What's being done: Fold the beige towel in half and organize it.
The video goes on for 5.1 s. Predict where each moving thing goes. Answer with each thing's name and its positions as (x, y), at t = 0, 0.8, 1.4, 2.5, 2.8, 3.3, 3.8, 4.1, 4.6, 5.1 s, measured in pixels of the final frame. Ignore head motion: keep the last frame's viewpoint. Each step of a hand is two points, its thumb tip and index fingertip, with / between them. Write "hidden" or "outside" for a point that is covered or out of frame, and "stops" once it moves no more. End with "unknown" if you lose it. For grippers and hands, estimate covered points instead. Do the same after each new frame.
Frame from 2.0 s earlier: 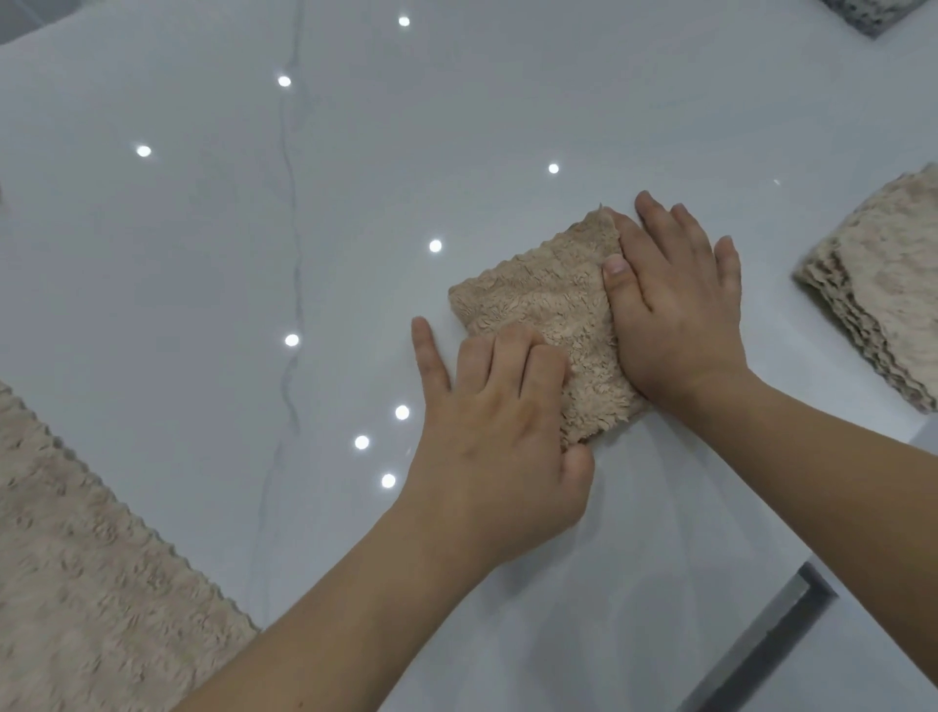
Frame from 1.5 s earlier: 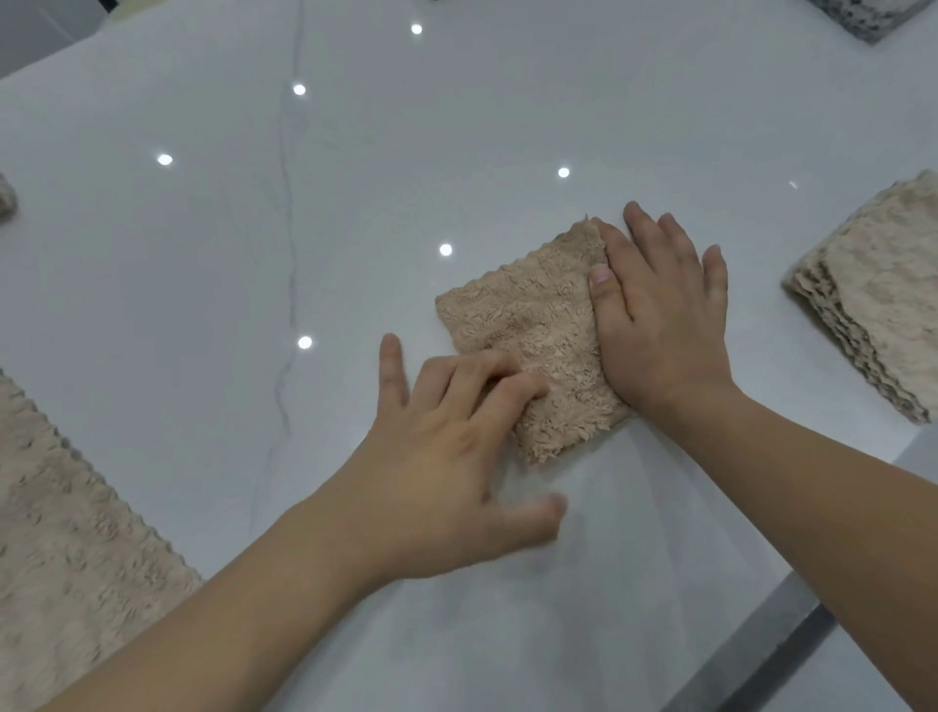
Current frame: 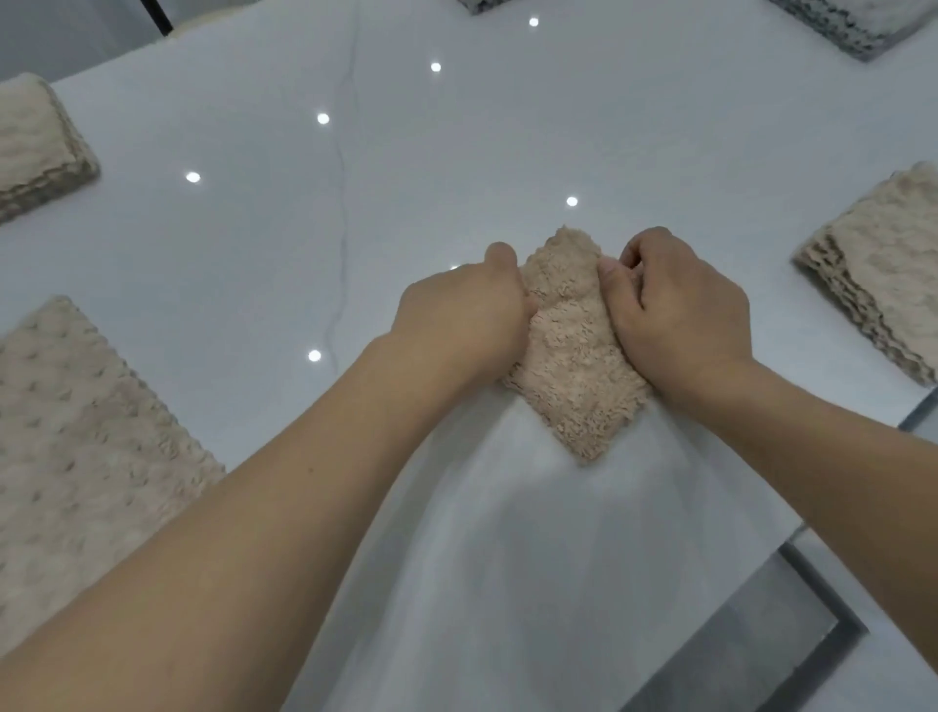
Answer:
darker beige fuzzy towel: (572, 341) (503, 518) (503, 519) (507, 629) (497, 634) (444, 670) outside outside outside outside
left hand: (529, 287)/(495, 286) (430, 493)/(404, 487) (396, 496)/(397, 507) (398, 595)/(407, 598) (397, 583)/(401, 587) (342, 630)/(338, 640) outside outside outside outside
right hand: (612, 254)/(627, 272) (539, 440)/(568, 457) (536, 428)/(571, 443) (564, 553)/(591, 547) (505, 607)/(502, 512) (434, 669)/(438, 554) outside/(332, 642) outside/(282, 668) outside/(279, 665) outside/(277, 693)

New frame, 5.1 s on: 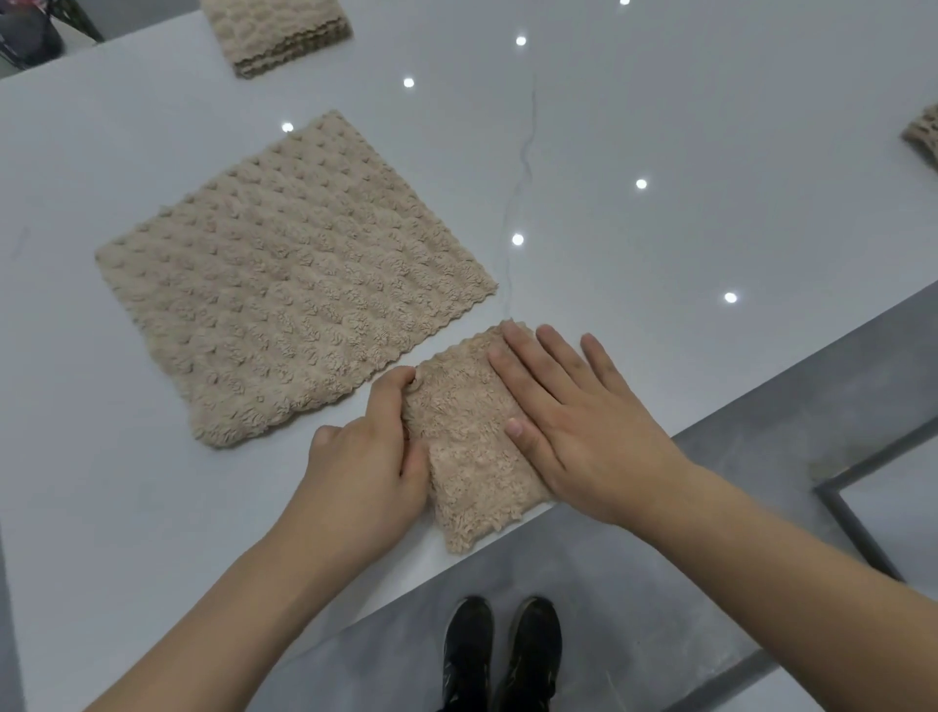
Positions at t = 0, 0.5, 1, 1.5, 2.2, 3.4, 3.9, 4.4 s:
light beige bubble-textured towel: (293, 276) (293, 276) (293, 276) (300, 285) (310, 294) (311, 280) (300, 283) (285, 256)
left hand: (421, 425)/(409, 353) (422, 428)/(418, 359) (426, 412)/(413, 347) (201, 232)/(184, 208) (224, 210)/(206, 168) (213, 171)/(218, 150) (221, 175)/(226, 151) (228, 171)/(241, 178)
right hand: (509, 416)/(500, 349) (513, 400)/(551, 401) (522, 371)/(530, 317) (342, 220)/(343, 184) (313, 182)/(324, 138) (328, 175)/(350, 136) (309, 140)/(340, 121) (338, 63)/(328, 84)

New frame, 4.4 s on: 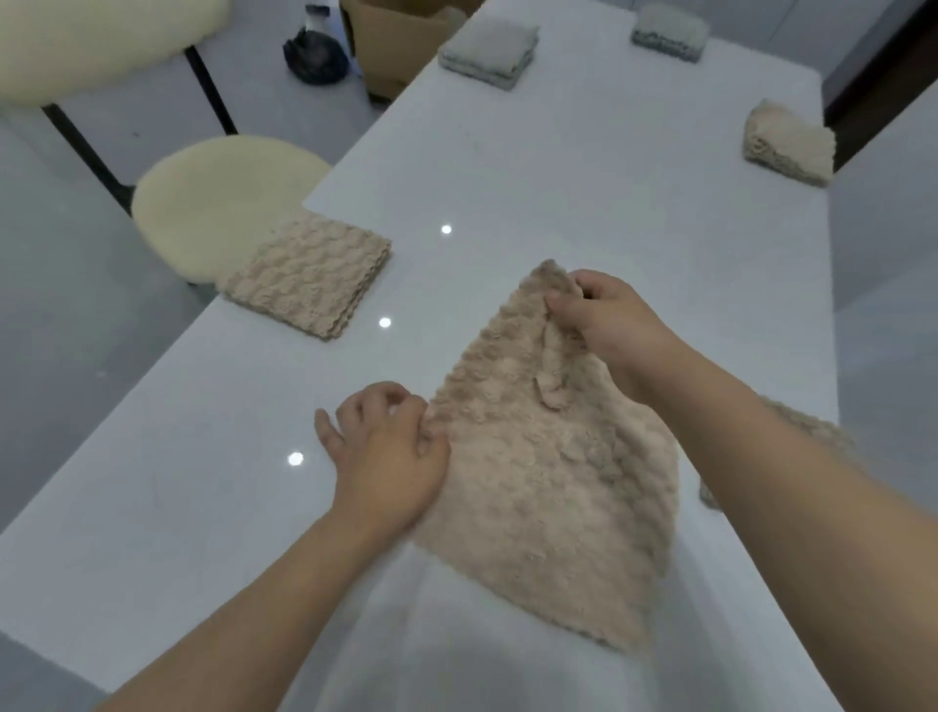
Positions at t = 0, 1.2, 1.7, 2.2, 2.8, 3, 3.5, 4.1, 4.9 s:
light beige bubble-textured towel: (550, 462) (545, 463) (546, 457) (540, 451) (544, 452) (549, 453) (543, 459) (509, 469) (507, 465)
left hand: (435, 428)/(429, 427) (475, 386)/(471, 378) (464, 374)/(446, 392) (451, 372)/(444, 386) (455, 364)/(451, 377) (455, 366)/(455, 376) (459, 359)/(445, 373) (414, 363)/(409, 377) (406, 380)/(412, 388)
right hand: (545, 292)/(551, 311) (670, 432)/(658, 423) (663, 448)/(662, 421) (658, 425)/(664, 434) (657, 428)/(662, 431) (664, 420)/(668, 424) (675, 423)/(673, 431) (647, 421)/(642, 426) (562, 475)/(576, 422)

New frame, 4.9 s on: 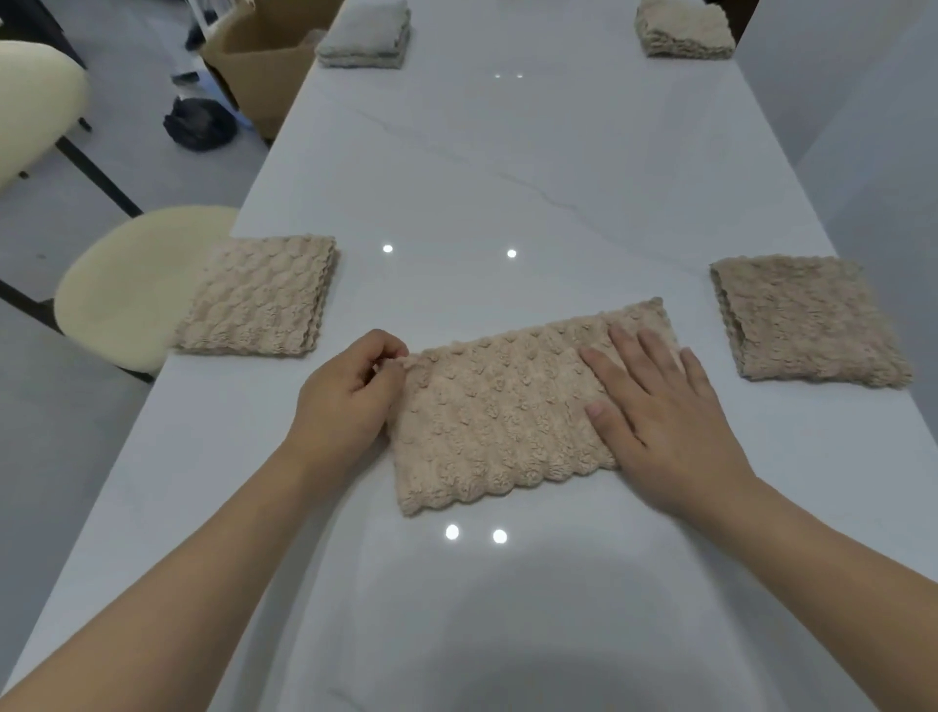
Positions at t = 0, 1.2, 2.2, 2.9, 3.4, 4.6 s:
light beige bubble-textured towel: (538, 402) (536, 396) (534, 392) (554, 450) (582, 425) (594, 417)
left hand: (399, 362)/(409, 368) (408, 347)/(390, 360) (408, 462)/(434, 426) (431, 482)/(450, 488) (586, 332)/(578, 342) (528, 378)/(534, 380)
right hand: (596, 398)/(589, 343) (701, 386)/(694, 348) (696, 376)/(692, 346) (666, 378)/(671, 358) (710, 355)/(668, 383) (679, 386)/(658, 357)

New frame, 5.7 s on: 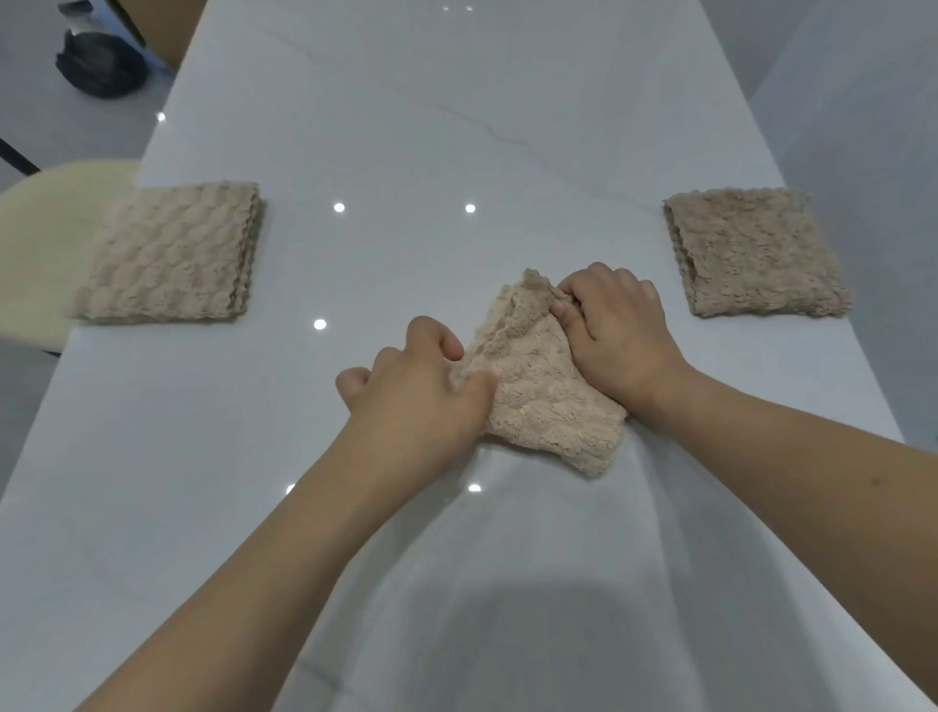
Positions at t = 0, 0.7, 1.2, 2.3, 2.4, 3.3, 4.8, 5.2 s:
light beige bubble-textured towel: (539, 374) (539, 370) (546, 380) (543, 366) (544, 365) (548, 361) (590, 646) (595, 654)
left hand: (483, 360)/(458, 351) (461, 344)/(446, 378) (552, 435)/(533, 415) (517, 395)/(522, 400) (530, 413)/(520, 376) (492, 351)/(469, 294) (561, 689)/(509, 523) (549, 679)/(497, 519)
right hand: (559, 297)/(562, 298) (589, 279)/(604, 323) (607, 326)/(643, 376) (621, 321)/(646, 368) (620, 321)/(645, 368) (628, 317)/(630, 325) (687, 622)/(695, 659) (701, 623)/(702, 650)

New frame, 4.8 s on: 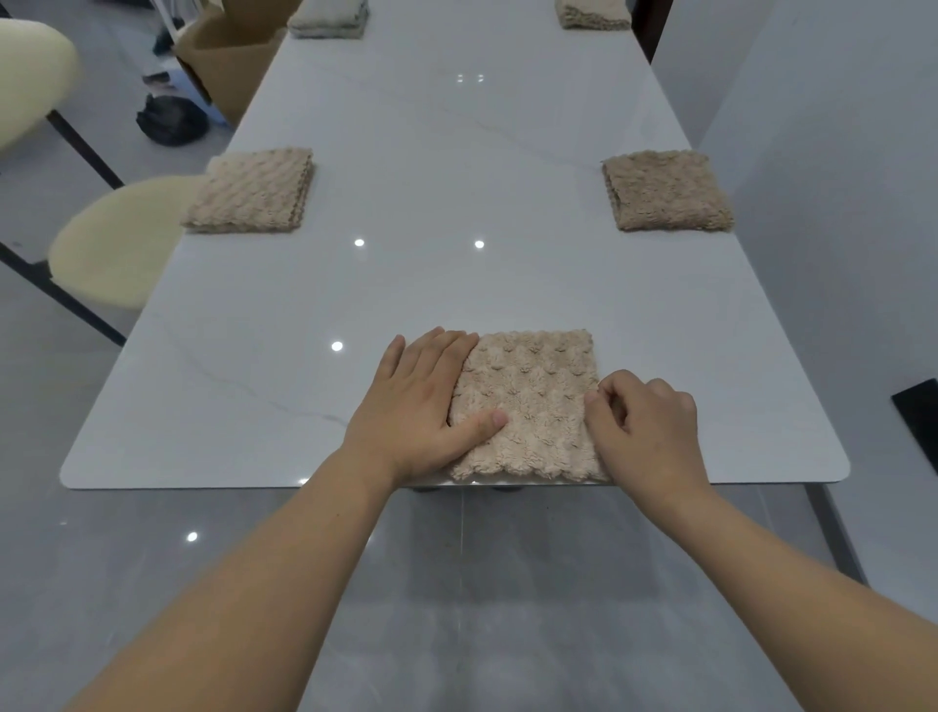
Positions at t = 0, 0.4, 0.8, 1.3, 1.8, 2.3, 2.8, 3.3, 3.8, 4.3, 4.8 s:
light beige bubble-textured towel: (528, 405) (529, 405) (527, 404) (528, 404) (519, 404) (504, 407) (506, 405) (506, 405) (508, 404) (500, 413) (495, 397)
left hand: (501, 406)/(475, 333) (493, 395)/(466, 326) (434, 369)/(402, 307) (449, 355)/(419, 306) (469, 354)/(442, 313) (452, 361)/(428, 316) (398, 384)/(356, 354) (426, 417)/(366, 406) (457, 438)/(389, 455) (453, 446)/(393, 462) (493, 323)/(417, 333)
right hand: (596, 393)/(601, 418) (603, 386)/(604, 406) (619, 380)/(625, 323) (588, 348)/(596, 306) (565, 354)/(574, 311) (548, 355)/(555, 312) (577, 331)/(561, 294) (489, 313)/(450, 296) (503, 345)/(452, 330) (496, 370)/(446, 351) (537, 264)/(492, 240)

